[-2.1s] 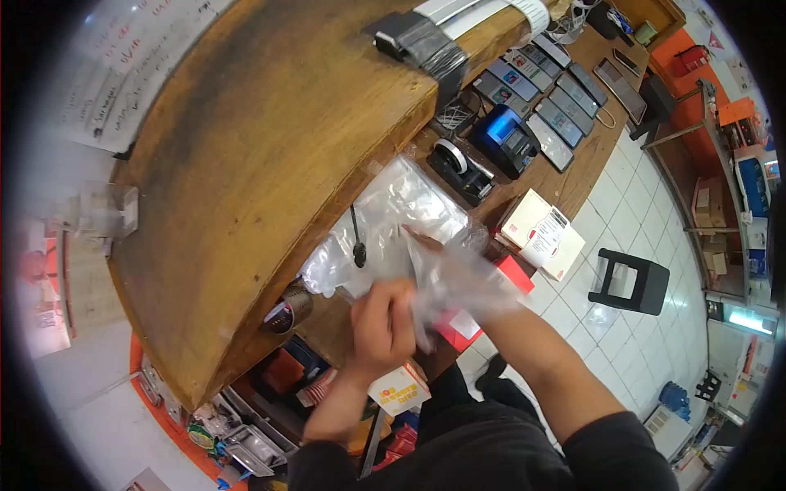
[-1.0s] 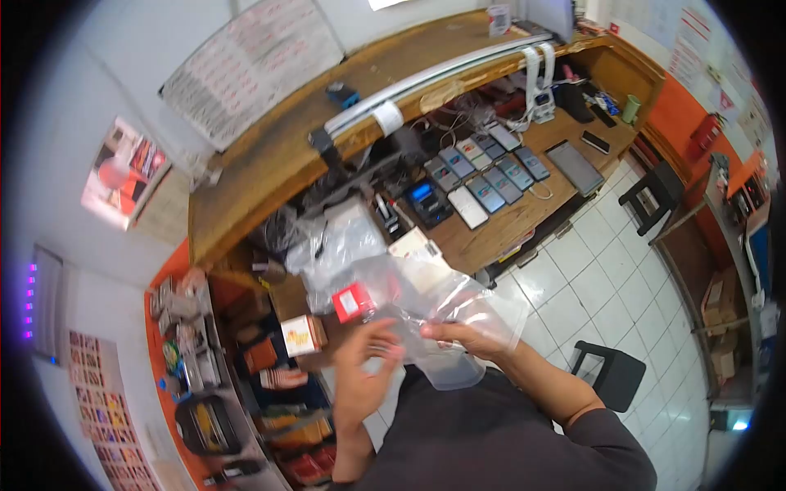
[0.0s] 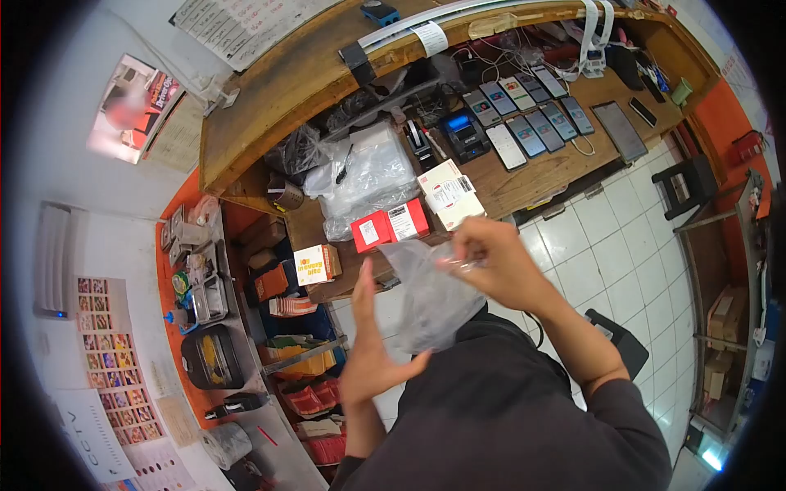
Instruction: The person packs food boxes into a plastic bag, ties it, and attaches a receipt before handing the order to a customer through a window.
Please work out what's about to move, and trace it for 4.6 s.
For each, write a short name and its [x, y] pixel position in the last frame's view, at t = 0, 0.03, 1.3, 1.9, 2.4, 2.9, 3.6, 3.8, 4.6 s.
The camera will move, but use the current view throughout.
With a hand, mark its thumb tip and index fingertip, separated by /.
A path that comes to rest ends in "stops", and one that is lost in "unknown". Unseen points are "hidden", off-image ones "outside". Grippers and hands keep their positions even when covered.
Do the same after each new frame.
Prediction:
clear plastic carrier bag: [430, 295] [436, 296] [382, 325] [373, 293] [473, 173] [426, 167] [371, 199] [359, 194] [345, 199]
red and cream food box: [451, 195] [451, 195] [451, 195] [450, 188] [506, 70] [418, 169] [371, 208] [362, 198] [352, 198]
red and cream food box: hidden hidden hidden hidden [455, 201] [455, 201] [455, 201] [455, 201] [359, 162]
left hand: [403, 321]/[384, 268] [409, 309]/[393, 256] [340, 356]/[343, 329] [353, 313]/[349, 270] [451, 170]/[432, 124] [383, 190]/[353, 150] [317, 204]/[305, 170] [314, 214]/[304, 181] [319, 208]/[311, 179]
right hand: [456, 258]/[468, 252] [447, 264]/[458, 255] [408, 237]/[430, 232] [437, 203]/[462, 162] [512, 100]/[520, 24] [421, 180]/[396, 140] [372, 209]/[347, 186] [361, 197]/[348, 174] [351, 182]/[346, 124]

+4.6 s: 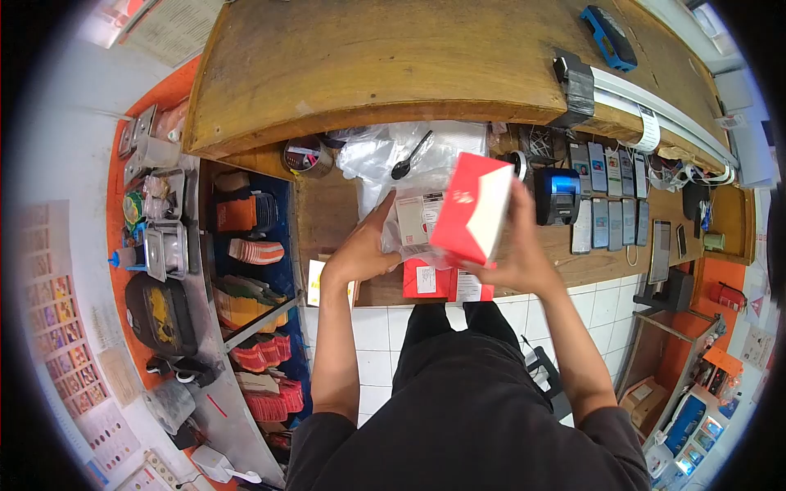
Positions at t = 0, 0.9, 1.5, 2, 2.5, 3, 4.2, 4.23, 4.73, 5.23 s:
clear plastic carrier bag: [411, 223] [526, 243] [539, 273] [530, 271] [530, 271] [530, 271] [530, 271] [530, 271] [545, 262] [549, 262]
red and cream food box: [418, 221] [512, 246] [536, 264] [536, 264] [536, 264] hidden hidden hidden hidden hidden
red and cream food box: [473, 211] [517, 231] [542, 263] stops
small clear plastic bag: hidden hidden [422, 153] [373, 145] [399, 167] [601, 259] hidden hidden hidden hidden
left hand: [395, 255]/[388, 193] [491, 276]/[509, 209] [479, 264]/[489, 245] [363, 160]/[365, 150] [371, 167]/[372, 158] [519, 259]/[508, 220] [541, 320]/[534, 275] [531, 319]/[527, 270] [561, 280]/[564, 257] [572, 261]/[566, 247]
right hand: [475, 267]/[509, 178] [627, 298]/[627, 297] [611, 311]/[611, 306] [593, 314]/[598, 294] [398, 194]/[398, 180] [616, 266]/[608, 258] [645, 288]/[643, 270] [641, 282]/[638, 257] [563, 266]/[557, 258] [574, 199]/[559, 193]

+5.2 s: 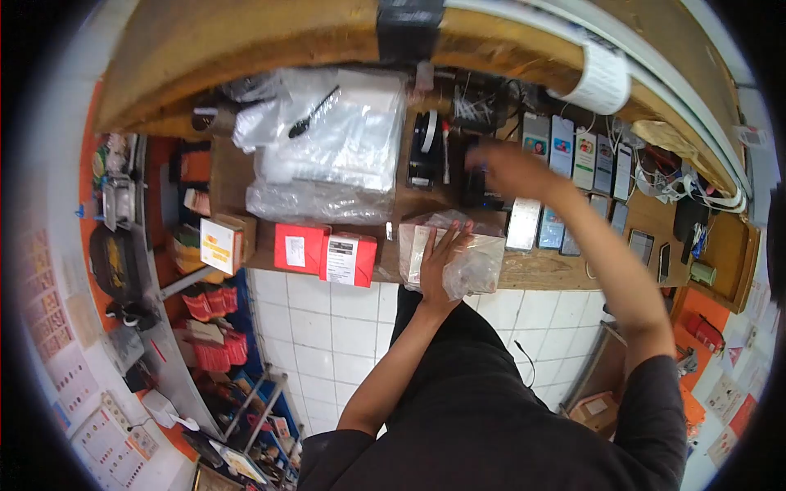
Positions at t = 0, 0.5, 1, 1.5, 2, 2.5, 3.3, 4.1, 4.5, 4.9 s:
clear plastic carrier bag: [457, 255] [455, 259] [456, 258] [453, 258] [449, 257] [447, 261] [456, 256] [435, 236] [451, 252] [449, 247]
left hand: [477, 262]/[473, 242] [476, 274]/[473, 261] [459, 272]/[460, 267] [450, 285]/[453, 267] [446, 287]/[447, 269] [446, 288]/[444, 272] [443, 289]/[440, 281] [422, 252]/[419, 242] [448, 278]/[442, 282] [440, 257]/[433, 243]
right hand: [495, 178]/[473, 168] [483, 92]/[480, 85] [472, 93]/[470, 90] [496, 99]/[494, 92] [465, 278]/[463, 271] [460, 283]/[455, 275] [442, 286]/[448, 274] [453, 258]/[451, 254] [453, 274]/[450, 265] [452, 288]/[449, 276]

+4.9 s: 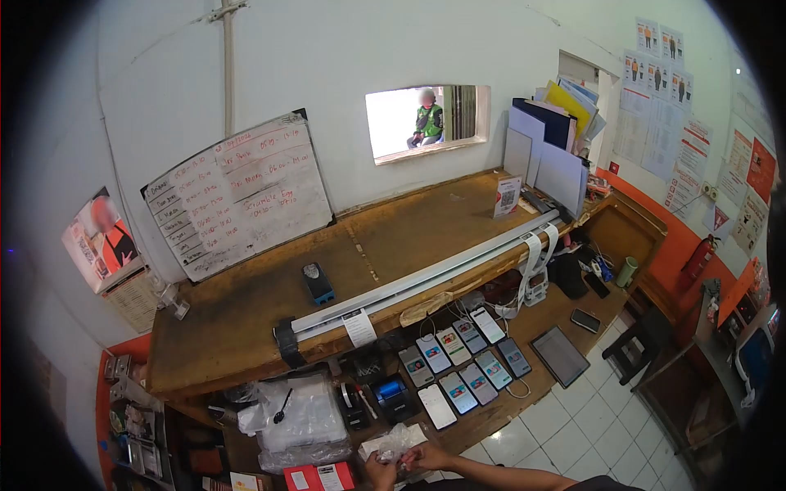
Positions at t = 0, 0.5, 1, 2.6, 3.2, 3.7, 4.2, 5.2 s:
left hand: [392, 455]/[383, 450] [340, 438]/[340, 438] [304, 430]/[302, 432] [400, 383]/[394, 383] [439, 371]/[434, 374] [460, 382]/[457, 385] [453, 420]/[452, 424] outside
right hand: [407, 465]/[402, 461] [471, 471]/[481, 469] [496, 489]/[490, 489] [522, 395]/[513, 398] [515, 395]/[506, 399] [533, 408]/[526, 414] [547, 420]/[540, 424] [507, 290]/[502, 294]

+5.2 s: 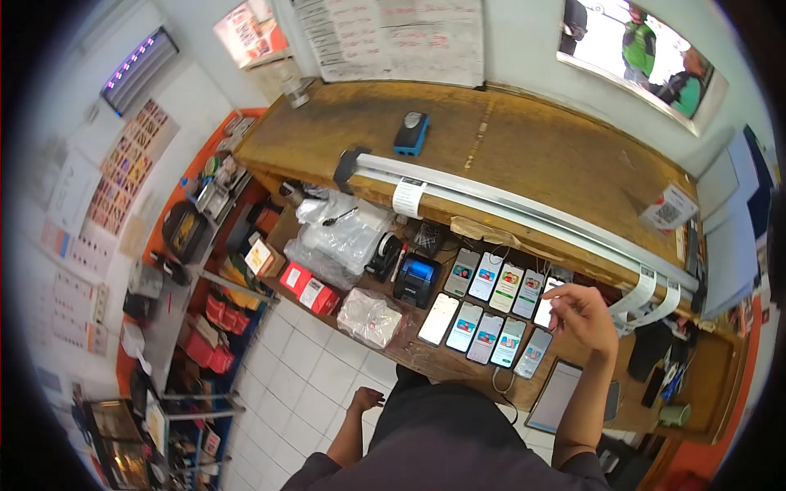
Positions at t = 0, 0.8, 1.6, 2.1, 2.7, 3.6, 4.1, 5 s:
white paper receipt: hidden hidden [646, 58] [634, 83] [439, 199] [352, 276] stops
left hand: [380, 396]/[382, 398] [385, 371]/[387, 371] [383, 363]/[384, 365] [377, 378]/[378, 381] [347, 327]/[344, 307] [359, 284]/[363, 283] [360, 282]/[365, 284] [373, 277]/[375, 285]
right hand: [554, 302]/[545, 299] [619, 114]/[615, 117] [610, 140]/[611, 154] [630, 76]/[632, 86] [456, 244]/[458, 239] [375, 269]/[380, 272] [379, 268]/[382, 274] [362, 292]/[363, 300]

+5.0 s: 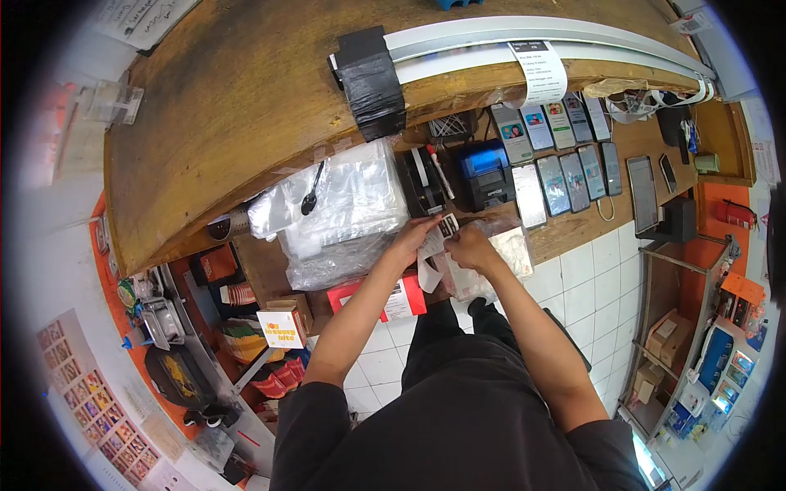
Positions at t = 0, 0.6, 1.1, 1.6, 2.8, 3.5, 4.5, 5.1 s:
clear plastic carrier bag: [491, 255] [491, 255] [486, 259] [629, 237] hidden hidden hidden hidden
red and cream food box: [494, 257] [494, 257] [489, 259] [621, 252] hidden hidden hidden hidden
white paper receipt: [436, 239] [465, 282] [478, 274] [674, 243] hidden hidden hidden hidden
clear plastic carrier bag: hidden hidden hidden hidden [361, 205] [351, 252] [505, 287] [584, 308]
left hand: [440, 215]/[446, 222] [460, 267]/[462, 258] [464, 242]/[464, 235] [402, 273]/[403, 260] [346, 212]/[340, 200] [268, 287]/[270, 287] [508, 341]/[494, 313] [593, 339]/[582, 325]
right hand: [447, 242]/[454, 249] [465, 301]/[467, 306] [492, 305]/[505, 293] [694, 164]/[680, 169] [715, 170]/[706, 152] [347, 248]/[333, 230] [529, 321]/[525, 314] [591, 329]/[588, 323]

